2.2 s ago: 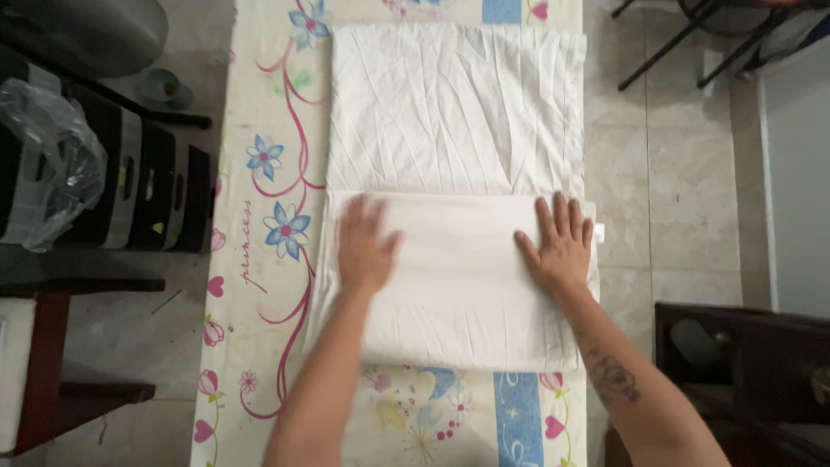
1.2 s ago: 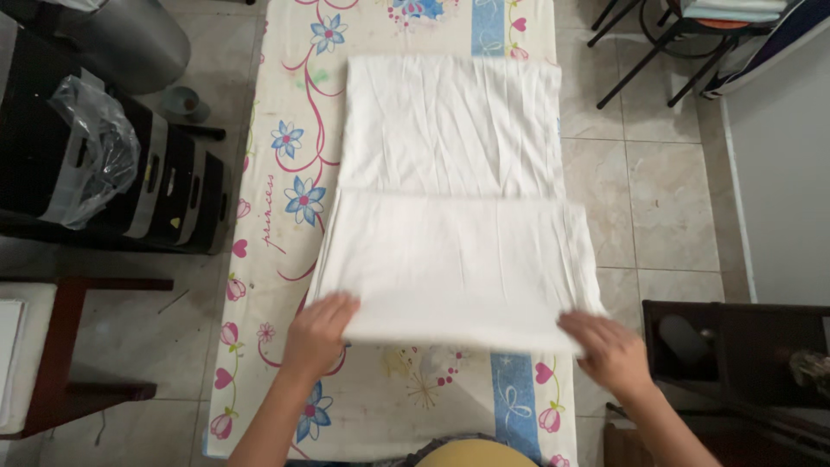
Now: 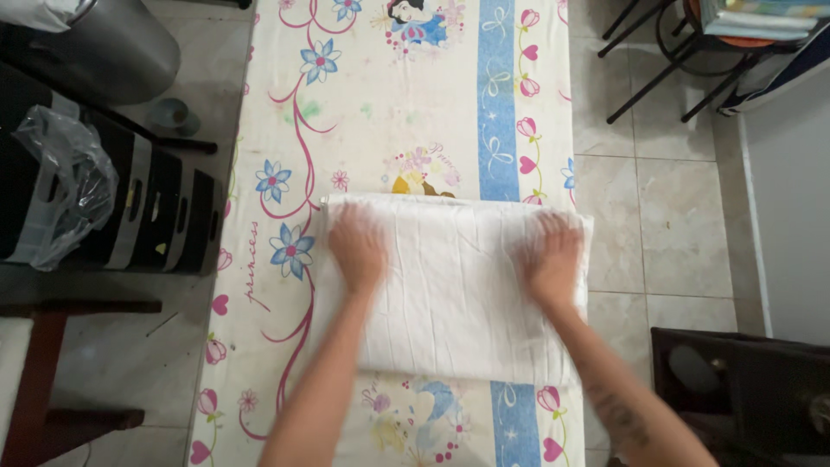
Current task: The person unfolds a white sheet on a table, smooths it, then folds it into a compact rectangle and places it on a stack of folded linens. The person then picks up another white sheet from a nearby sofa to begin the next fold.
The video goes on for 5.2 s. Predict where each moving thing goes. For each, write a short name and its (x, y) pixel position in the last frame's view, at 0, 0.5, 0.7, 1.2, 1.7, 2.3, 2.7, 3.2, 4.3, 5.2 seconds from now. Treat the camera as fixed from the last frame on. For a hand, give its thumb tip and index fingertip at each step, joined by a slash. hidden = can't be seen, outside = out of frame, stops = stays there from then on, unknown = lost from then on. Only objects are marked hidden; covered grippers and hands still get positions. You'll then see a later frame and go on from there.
folded white sheet: (454, 288) (453, 291) (453, 295) (451, 311) (438, 367) (429, 411) (491, 383) (489, 390) (547, 407) outside
left hand: (385, 228)/(369, 210) (407, 233)/(394, 201) (369, 235)/(348, 206) (341, 333)/(321, 329) (354, 437)/(360, 419) (297, 395)/(306, 377) (452, 290)/(455, 292) (518, 401)/(531, 375) (502, 334)/(477, 331) (802, 176)/(774, 181)
right hand: (520, 253)/(533, 225) (497, 249)/(522, 212) (521, 257)/(552, 223) (464, 438)/(465, 419) outside outside (572, 425)/(569, 413) (519, 421)/(545, 395) (631, 434)/(608, 408) outside

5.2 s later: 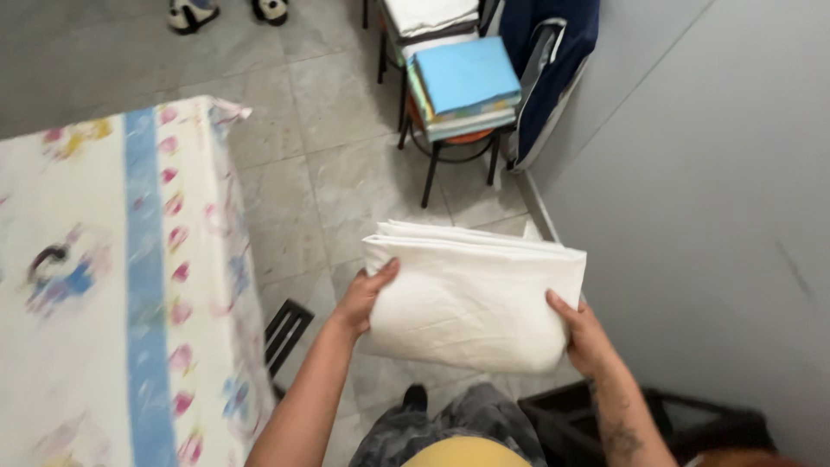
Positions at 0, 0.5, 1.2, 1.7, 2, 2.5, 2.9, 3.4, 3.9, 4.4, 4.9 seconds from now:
folded white sheet: (469, 298) (521, 173) (495, 134) (474, 140) (452, 109) hidden hidden hidden hidden hidden hidden
left hand: (394, 265)/(402, 263) (462, 150)/(454, 159) (479, 131)/(463, 115) (461, 132)/(444, 118) (430, 158)/(416, 163) (396, 264)/(394, 270) (404, 375)/(401, 379) outside outside outside outside
right hand: (551, 292)/(549, 286) (576, 153)/(575, 156) (507, 142)/(509, 119) (483, 148)/(484, 126) (452, 162)/(438, 141) (394, 249)/(376, 258) (410, 357)/(399, 370) outside outside outside outside

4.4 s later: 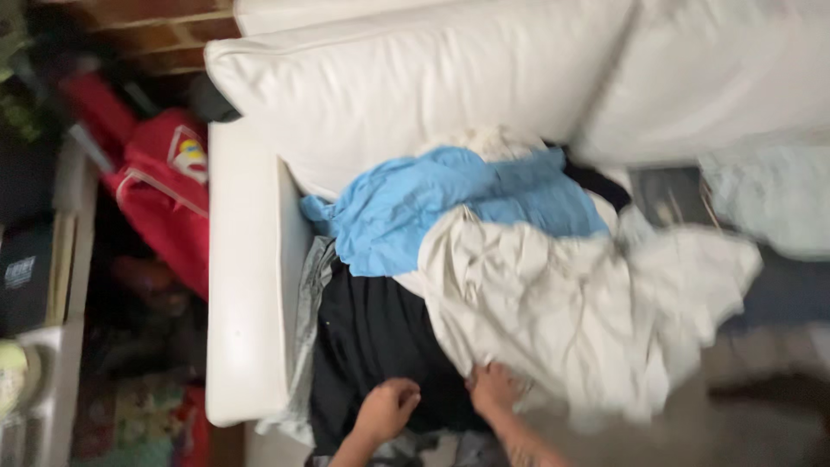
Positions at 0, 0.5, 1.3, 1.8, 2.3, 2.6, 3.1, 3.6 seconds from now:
crumpled white sheet with red embroidery: (571, 309) (591, 282) outside outside outside hidden outside outside
left hand: (419, 396)/(417, 389) (498, 352)/(480, 322) outside outside outside outside unknown
right hand: (468, 376)/(478, 363) (452, 299)/(442, 295) outside (535, 365)/(511, 358) outside outside outside outside

